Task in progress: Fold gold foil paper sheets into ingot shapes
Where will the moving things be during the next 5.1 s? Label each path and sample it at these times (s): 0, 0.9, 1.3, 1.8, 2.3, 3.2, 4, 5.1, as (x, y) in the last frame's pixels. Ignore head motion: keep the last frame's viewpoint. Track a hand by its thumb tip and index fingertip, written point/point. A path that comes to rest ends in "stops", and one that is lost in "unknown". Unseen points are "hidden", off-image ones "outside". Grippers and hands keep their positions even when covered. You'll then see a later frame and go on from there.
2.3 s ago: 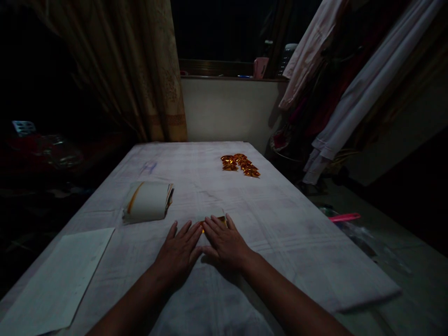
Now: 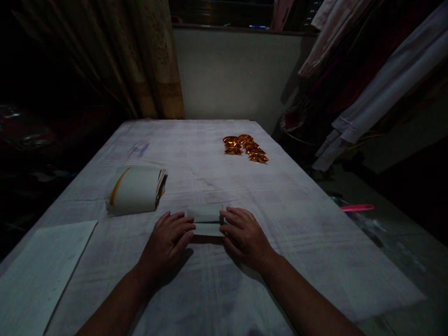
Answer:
gold foil paper sheet: (206, 222) (206, 222) (206, 220) (205, 218) (206, 219) (207, 214) stops
left hand: (188, 232)/(195, 228) (195, 243)/(194, 234) (192, 238)/(195, 234) (188, 226)/(192, 207) (190, 232)/(197, 222) (205, 224)/(202, 227) (197, 226)/(196, 229) (199, 223)/(195, 229)
right hand: (226, 236)/(218, 231) (221, 236)/(219, 234) (222, 235)/(219, 230) (223, 224)/(219, 210) (220, 226)/(216, 220) (208, 227)/(206, 225) (206, 225)/(207, 228) (208, 222)/(212, 227)

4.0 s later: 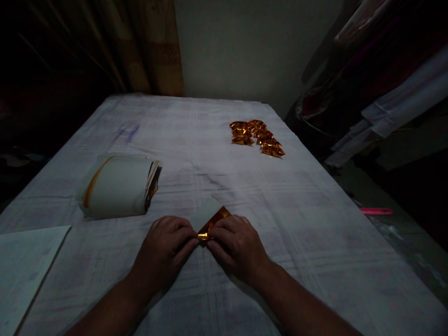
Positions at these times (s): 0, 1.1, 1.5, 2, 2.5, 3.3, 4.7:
left hand: (197, 238)/(195, 240) (199, 233)/(193, 240) (197, 233)/(192, 240) (197, 232)/(192, 239) (198, 234)/(203, 233) (202, 238)/(205, 236) (192, 260)/(201, 235)
right hand: (208, 238)/(208, 239) (210, 230)/(215, 237) (211, 230)/(214, 236) (211, 230)/(214, 236) (210, 231)/(212, 233) (213, 231)/(218, 230) (217, 230)/(219, 233)

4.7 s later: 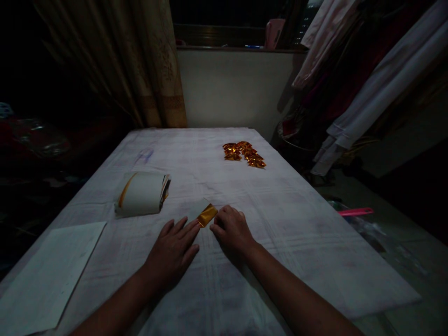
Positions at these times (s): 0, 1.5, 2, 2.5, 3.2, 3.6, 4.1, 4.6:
gold foil paper sheet: (204, 214) (204, 225) (205, 224) (205, 224) (205, 224) (208, 224) (210, 226) (210, 202)
left hand: (195, 245)/(201, 226) (202, 250)/(209, 232) (203, 253)/(209, 234) (203, 254)/(211, 235) (206, 250)/(210, 234) (214, 252)/(215, 233) (213, 250)/(216, 235) (213, 214)/(213, 206)
right hand: (214, 224)/(215, 225) (213, 236)/(211, 233) (217, 229)/(218, 233) (215, 227)/(219, 232) (216, 226)/(216, 230) (218, 227)/(217, 225) (229, 222)/(220, 222) (224, 206)/(213, 203)

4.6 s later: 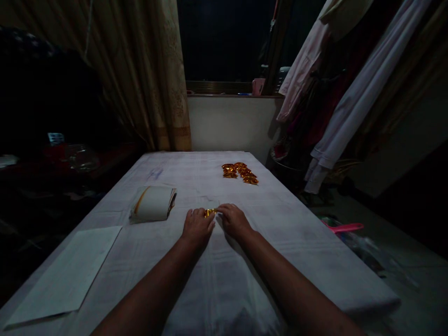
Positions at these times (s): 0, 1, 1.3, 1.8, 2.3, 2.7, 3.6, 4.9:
gold foil paper sheet: (211, 211) (208, 202) (208, 202) (207, 202) (209, 200) (209, 203) (209, 205) (210, 209)
left hand: (213, 222)/(213, 216) (209, 213)/(213, 206) (210, 213)/(213, 206) (208, 213)/(213, 206) (208, 213)/(212, 206) (208, 215)/(213, 209) (207, 219)/(213, 213) (202, 212)/(205, 209)
right hand: (223, 216)/(213, 212) (214, 208)/(212, 202) (214, 210)/(212, 204) (215, 207)/(214, 201) (216, 208)/(213, 202) (216, 209)/(212, 204) (217, 213)/(215, 207) (214, 215)/(215, 208)

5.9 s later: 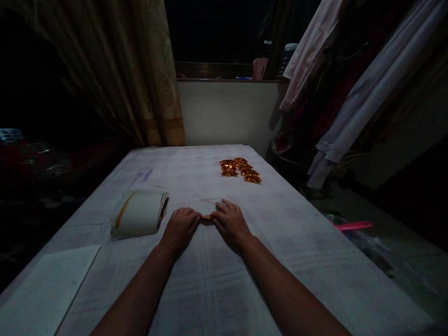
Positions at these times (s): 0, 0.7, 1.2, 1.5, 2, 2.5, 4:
right hand: (213, 220)/(211, 218) (216, 212)/(215, 216) (214, 212)/(218, 217) (215, 213)/(218, 217) (209, 219)/(205, 206) (211, 227)/(213, 211) (221, 222)/(217, 213)

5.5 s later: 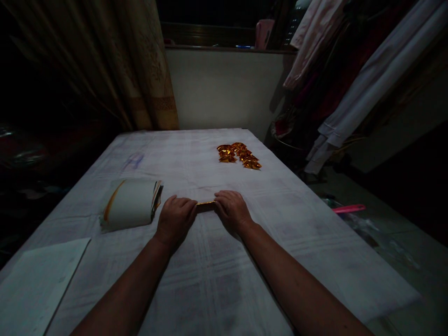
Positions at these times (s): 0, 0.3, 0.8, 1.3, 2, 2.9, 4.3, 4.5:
gold foil paper sheet: (206, 205) (203, 207) (202, 213) (197, 213) (203, 209) stops
left hand: (196, 206)/(197, 207) (191, 203)/(191, 204) (189, 205)/(190, 205) (189, 203)/(186, 200) (199, 217)/(195, 200) (199, 216)/(201, 217) (204, 224)/(202, 224) (205, 224)/(202, 225)
right hand: (215, 202)/(211, 202) (216, 201)/(212, 202) (215, 208)/(209, 208) (203, 226)/(205, 215) (214, 210)/(211, 201) (212, 225)/(209, 225) (206, 221)/(208, 220) (206, 221)/(208, 220)

